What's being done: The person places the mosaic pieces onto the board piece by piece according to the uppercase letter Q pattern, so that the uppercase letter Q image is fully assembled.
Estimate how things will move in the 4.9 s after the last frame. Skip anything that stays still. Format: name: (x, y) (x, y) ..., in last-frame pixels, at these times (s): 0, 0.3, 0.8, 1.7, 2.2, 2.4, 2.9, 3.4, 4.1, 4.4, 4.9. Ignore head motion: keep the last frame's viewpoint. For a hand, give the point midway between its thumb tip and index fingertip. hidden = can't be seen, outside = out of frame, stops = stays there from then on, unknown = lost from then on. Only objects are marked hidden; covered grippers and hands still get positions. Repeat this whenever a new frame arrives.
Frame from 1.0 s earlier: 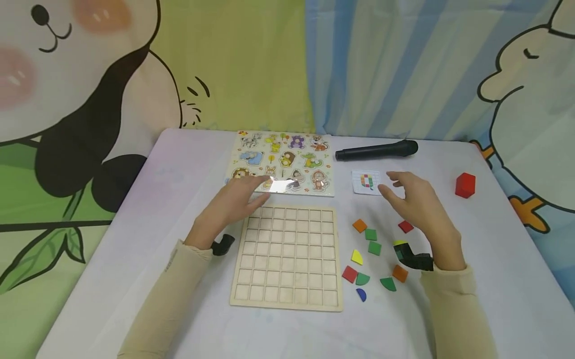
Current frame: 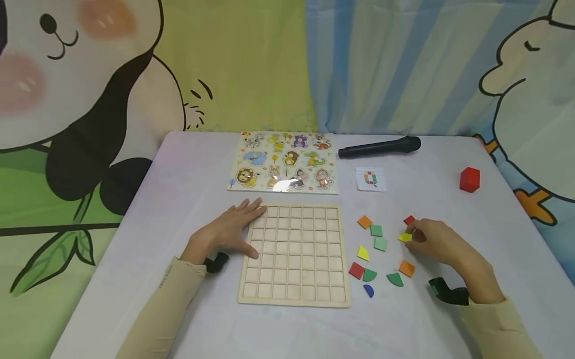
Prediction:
yellow quarter-circle tile: (405, 237) (395, 231) (343, 217) (284, 222) stops
right hand: (405, 244) (395, 237) (342, 222) (283, 224) (282, 225) (282, 226) (282, 225) (288, 226) (338, 219) (361, 220) (370, 228)

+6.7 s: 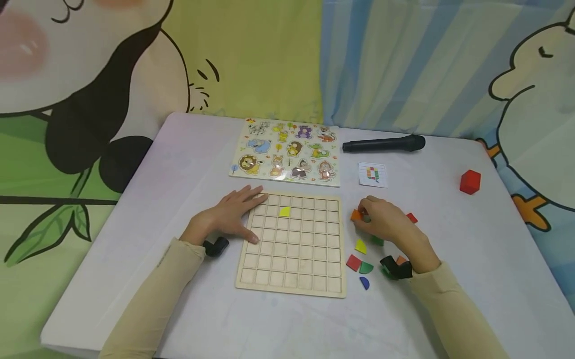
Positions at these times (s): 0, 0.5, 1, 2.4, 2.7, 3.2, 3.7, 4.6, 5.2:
orange square tile: (357, 215) (344, 215) (324, 214) (284, 222) stops
right hand: (355, 221) (345, 219) (323, 218) (282, 228) (282, 228) (284, 227) (295, 225) (378, 248) (401, 270)

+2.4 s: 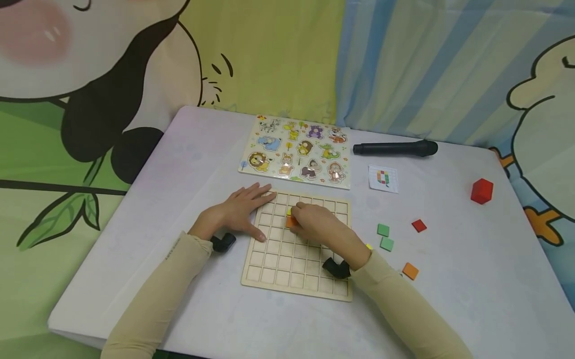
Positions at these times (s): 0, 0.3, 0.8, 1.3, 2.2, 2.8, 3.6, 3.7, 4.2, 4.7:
orange square tile: (410, 271) (410, 271) (410, 271) (410, 271) (412, 270) (413, 270) (407, 263) (405, 261) (386, 249) (359, 244)
right hand: (290, 227) (290, 227) (292, 227) (304, 225) (386, 252) (409, 276) (405, 270) (403, 268) (383, 256) (355, 250)

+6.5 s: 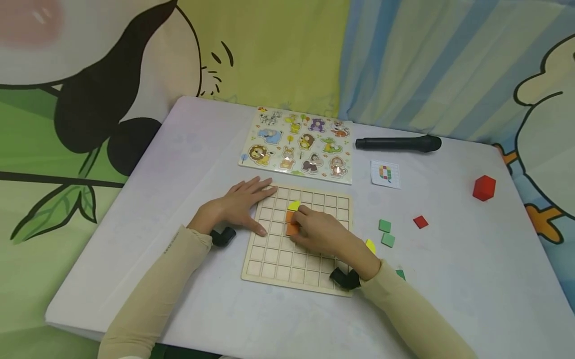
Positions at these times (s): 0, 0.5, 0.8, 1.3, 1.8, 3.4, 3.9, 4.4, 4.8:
right hand: (291, 234) (289, 236) (289, 236) (288, 235) (289, 235) (370, 267) (371, 272) (376, 272) (374, 267)

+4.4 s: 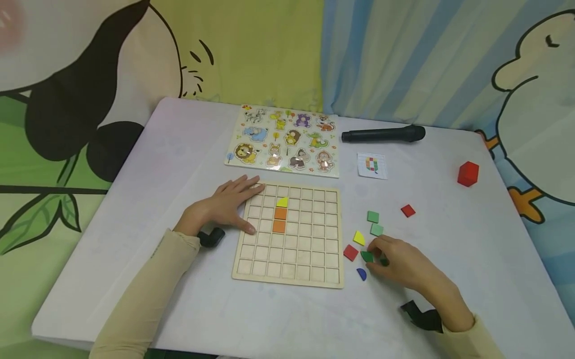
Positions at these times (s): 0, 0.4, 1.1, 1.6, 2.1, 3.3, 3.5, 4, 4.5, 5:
green quarter-circle tile: (367, 256) (364, 251) (339, 246) (308, 245) (285, 240) (278, 238) stops
right hand: (366, 264) (364, 259) (339, 254) (307, 251) (284, 246) (279, 248) (279, 248) (278, 246) (280, 244) (292, 237)

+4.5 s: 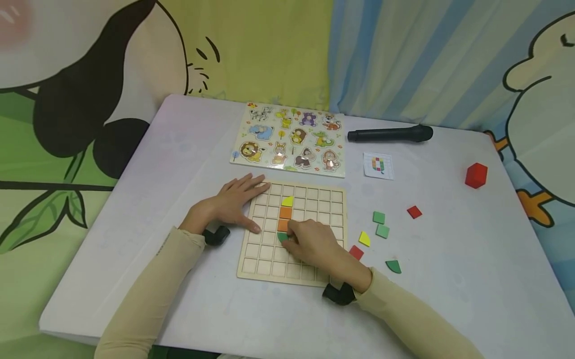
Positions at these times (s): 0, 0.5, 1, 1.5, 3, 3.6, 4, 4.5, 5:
red square tile: (414, 211) (414, 211) (414, 211) (414, 211) (410, 214) (387, 212) (368, 211) (339, 210) (316, 206)
right hand: (285, 244) (297, 237) (345, 230) (397, 223) (409, 219) (386, 218) (367, 217) (338, 214) (316, 209)

